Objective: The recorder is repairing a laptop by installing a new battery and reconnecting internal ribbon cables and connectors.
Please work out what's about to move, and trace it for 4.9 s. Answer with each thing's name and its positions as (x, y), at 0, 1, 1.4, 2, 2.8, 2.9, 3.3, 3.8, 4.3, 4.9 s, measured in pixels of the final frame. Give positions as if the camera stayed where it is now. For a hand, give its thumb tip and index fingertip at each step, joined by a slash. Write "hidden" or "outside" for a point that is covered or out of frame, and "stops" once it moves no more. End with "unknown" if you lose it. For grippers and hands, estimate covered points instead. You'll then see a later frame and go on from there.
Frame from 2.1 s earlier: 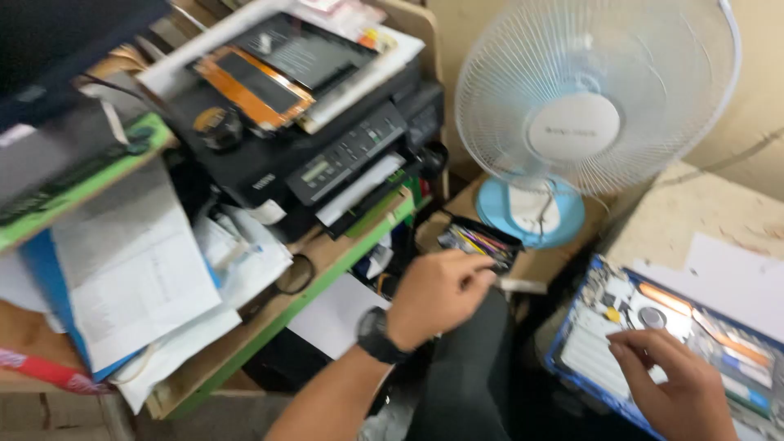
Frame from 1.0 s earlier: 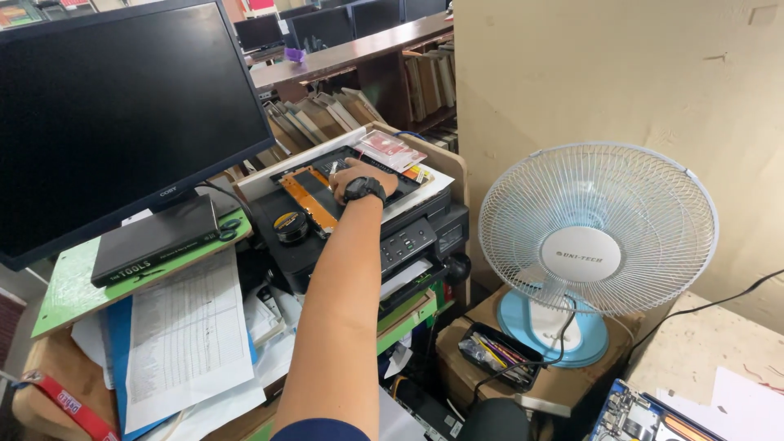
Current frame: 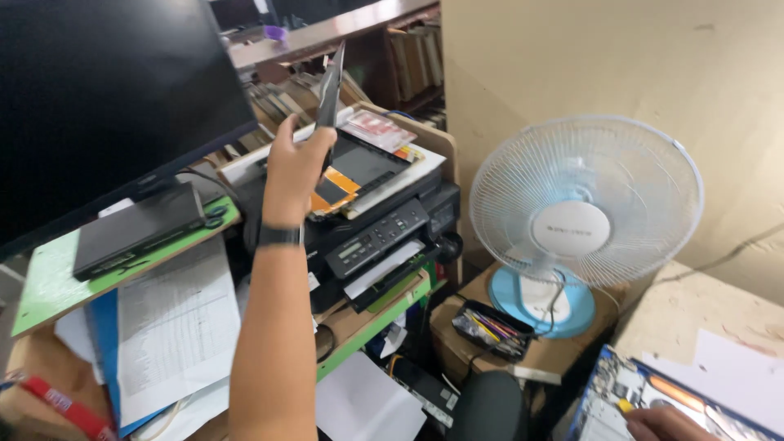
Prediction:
black laptop battery: (330, 104) (703, 437) outside (663, 436) outside outside outside outside stops
left hand: (328, 137)/(300, 120) (602, 382)/(599, 345) (573, 374)/(580, 366) (579, 371)/(589, 371) (577, 381)/(582, 364) (572, 386)/(575, 370) (563, 390)/(570, 376) (557, 395)/(566, 379) (559, 396)/(567, 377) (562, 399)/(569, 377)
right hand: (633, 433)/(629, 418) outside/(740, 440) outside/(686, 433) outside outside outside outside stops

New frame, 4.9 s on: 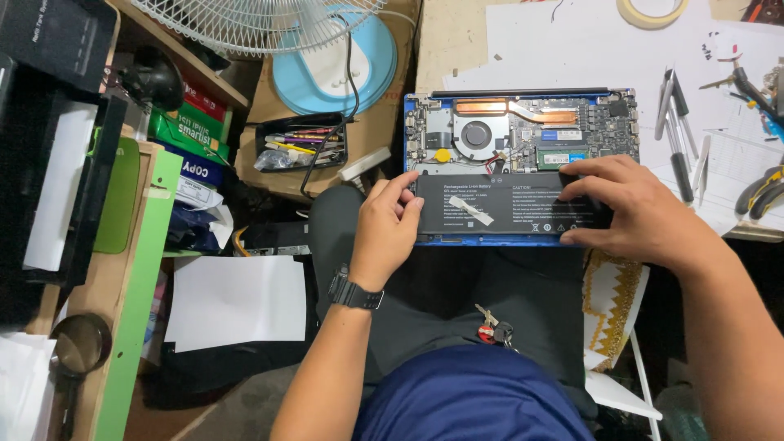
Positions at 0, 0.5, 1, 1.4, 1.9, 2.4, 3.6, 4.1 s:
small strip of masking tape: (470, 211) (470, 211) (470, 211) (470, 211) (470, 211) (470, 211) (470, 211) (483, 221)
left hand: (420, 201)/(417, 173) (420, 201)/(417, 174) (435, 203)/(434, 178) (437, 208)/(427, 177) (440, 217)/(426, 180) (508, 243)/(539, 204) (515, 264)/(533, 215) (460, 219)/(469, 207)
right hand: (570, 240)/(569, 197) (570, 235)/(564, 199) (676, 210)/(680, 195) (646, 221)/(668, 202) (625, 223)/(658, 198) (556, 250)/(554, 198) (557, 221)/(566, 187) (515, 228)/(512, 215)

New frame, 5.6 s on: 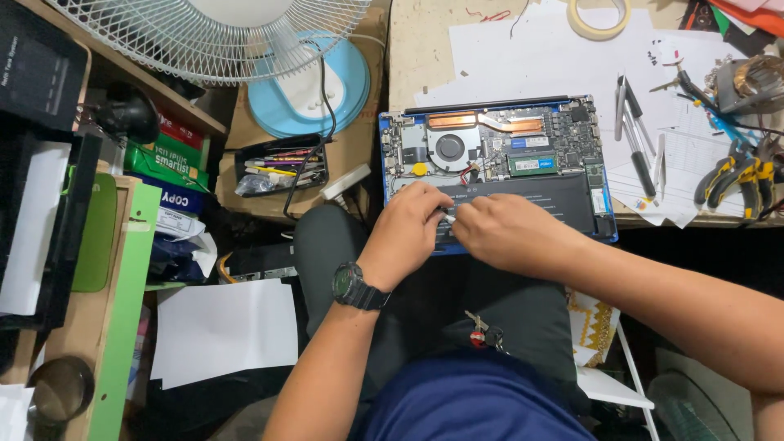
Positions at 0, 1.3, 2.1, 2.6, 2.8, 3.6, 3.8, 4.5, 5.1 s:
small strip of masking tape: (448, 216) (453, 183) (478, 42) (475, 51) (482, 51) (485, 47) (482, 49) (475, 58) (462, 51)
left hand: (439, 214)/(449, 205) (443, 194)/(447, 183) (480, 44)/(475, 53) (481, 49)/(477, 57) (487, 46)/(481, 55) (491, 56)/(489, 44) (486, 54)/(487, 46) (474, 69)/(481, 61) (458, 70)/(470, 53)
right hand: (475, 238)/(478, 232) (465, 179)/(471, 169) (497, 38)/(492, 26) (488, 46)/(483, 35) (488, 47)/(483, 41) (492, 34)/(489, 30) (493, 35)/(489, 30) (489, 51)/(486, 51) (496, 50)/(498, 52)

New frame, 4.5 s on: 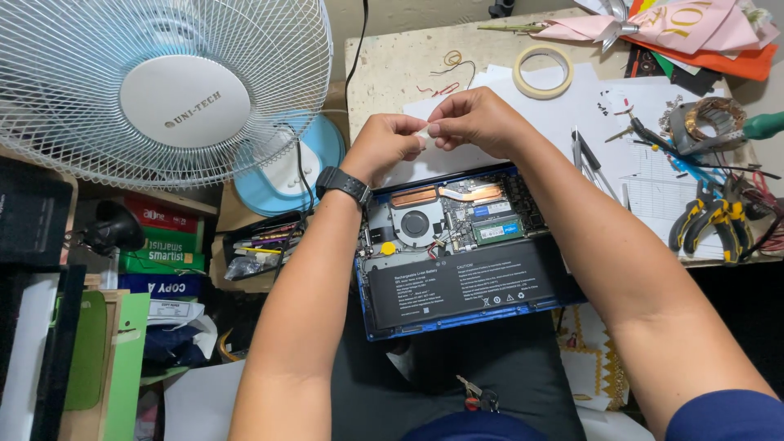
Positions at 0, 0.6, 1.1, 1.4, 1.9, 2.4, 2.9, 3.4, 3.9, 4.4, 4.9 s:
opened blue laptop: (467, 249) (467, 249) (467, 249) (467, 249) (467, 249) (467, 249) (467, 249) (467, 249) (455, 248) (441, 260) (441, 260)
small strip of masking tape: (425, 130) (413, 123) (398, 117) (400, 116) (404, 115) (410, 117) (416, 119) stops
tiny black screw: hidden hidden hidden hidden hidden (459, 142) (457, 136) (459, 147) (366, 281) (358, 272) (357, 272)
left hand: (423, 143)/(431, 133) (410, 144)/(420, 126) (396, 123)/(402, 112) (394, 123)/(401, 119) (411, 120)/(407, 115) (426, 114)/(418, 112) (417, 122)/(417, 99) (371, 198)/(360, 178) (369, 281)/(353, 265) (375, 284)/(353, 267) (376, 284)/(354, 267)
right hand: (434, 127)/(432, 125) (443, 123)/(445, 124) (456, 140)/(448, 136) (466, 142)/(457, 139) (466, 145)/(460, 139) (462, 142)/(463, 137) (461, 143)/(461, 136) (463, 153)/(462, 146) (376, 283)/(371, 277) (365, 272)/(363, 268) (362, 272)/(366, 266)

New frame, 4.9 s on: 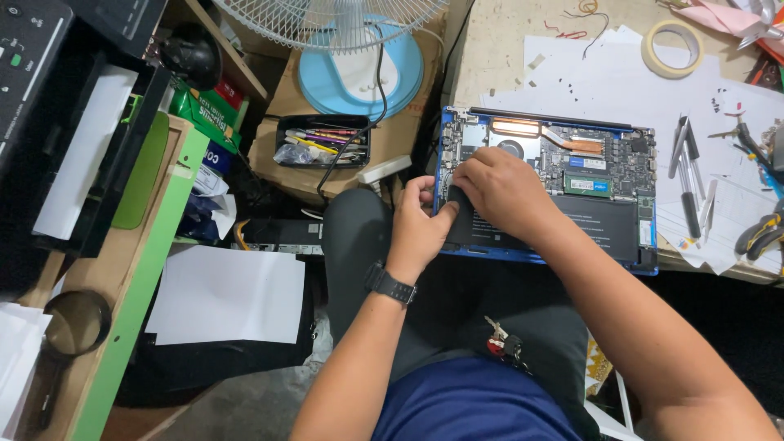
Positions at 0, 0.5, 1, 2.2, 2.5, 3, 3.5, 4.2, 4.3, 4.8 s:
opened blue laptop: (546, 191) (546, 191) (546, 191) (551, 189) (561, 200) (586, 205) (591, 207) (585, 208) (585, 209) (576, 205)
black precision screwdriver: (693, 146) (693, 146) (693, 146) (693, 146) (693, 146) (693, 146) (693, 146) (699, 156) (699, 153) (703, 131)
left hand: (455, 204)/(436, 183) (456, 204)/(437, 181) (455, 204)/(437, 182) (454, 205)/(436, 182) (453, 204)/(436, 183) (467, 198)/(449, 174) (476, 204)/(458, 177) (473, 204)/(454, 177) stops
right hand: (459, 183)/(463, 178) (458, 183)/(462, 180) (462, 182)/(463, 178) (536, 164)/(528, 157) (667, 145)/(669, 134) (733, 218)/(738, 209) (711, 238)/(720, 229) (727, 171)/(725, 161) (720, 173)/(721, 165) (688, 153)/(689, 139)

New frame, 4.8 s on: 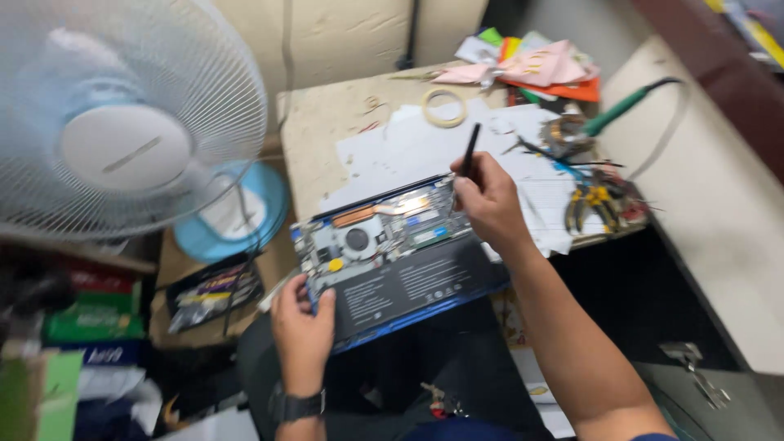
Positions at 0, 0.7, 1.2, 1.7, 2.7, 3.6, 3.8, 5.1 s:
opened blue laptop: (399, 258) (383, 262) (381, 262) (382, 262) (382, 264) (390, 254) stops
black precision screwdriver: (468, 157) (348, 250) (347, 252) (345, 252) (332, 268) (306, 266) (308, 270) (396, 161)
right hand: (460, 181)/(457, 170) (329, 270)/(327, 256) (329, 271)/(328, 258) (327, 270)/(325, 259) (313, 282)/(307, 259) (305, 274)/(281, 251) (306, 276)/(286, 254) (395, 170)/(394, 164)

